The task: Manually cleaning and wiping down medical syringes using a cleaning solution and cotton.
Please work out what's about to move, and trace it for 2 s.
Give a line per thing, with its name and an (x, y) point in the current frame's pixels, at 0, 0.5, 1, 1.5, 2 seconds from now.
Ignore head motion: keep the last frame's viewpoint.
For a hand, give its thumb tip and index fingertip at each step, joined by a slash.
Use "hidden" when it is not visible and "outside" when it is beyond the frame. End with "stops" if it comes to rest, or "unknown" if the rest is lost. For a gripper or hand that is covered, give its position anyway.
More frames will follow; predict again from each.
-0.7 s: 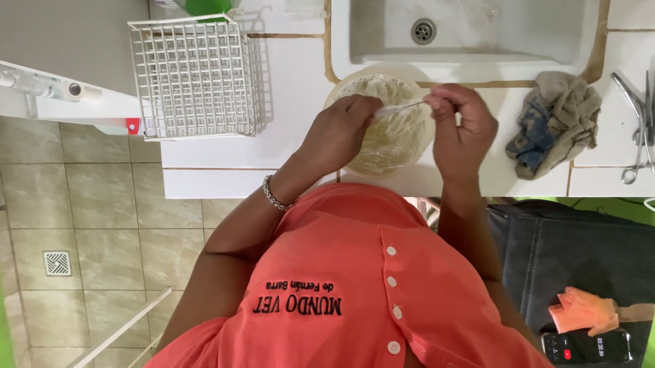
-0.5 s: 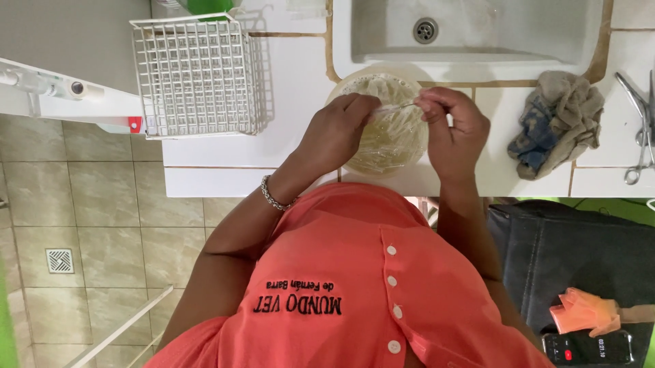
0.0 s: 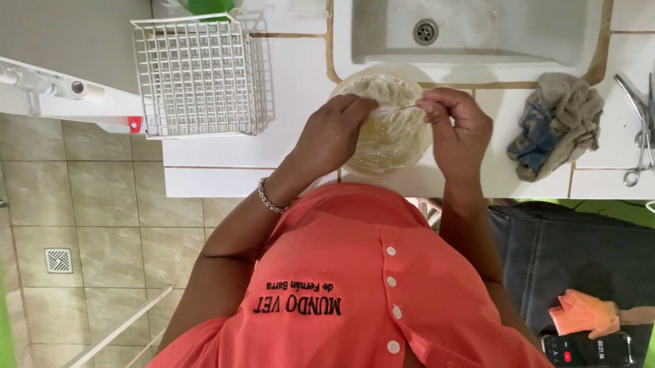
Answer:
small clear syringe: (387, 108) (350, 114) (351, 112) hidden hidden
white cotton wad: hidden hidden (383, 91) (383, 109) (393, 102)
left hand: (365, 115)/(374, 107) (353, 120)/(356, 109) (350, 120)/(356, 94) (370, 116)/(377, 71) (374, 88)/(374, 79)
right hand: (427, 99)/(429, 95) (409, 99)/(413, 87) (382, 95)/(384, 85) (388, 108)/(374, 106) (392, 111)/(392, 94)

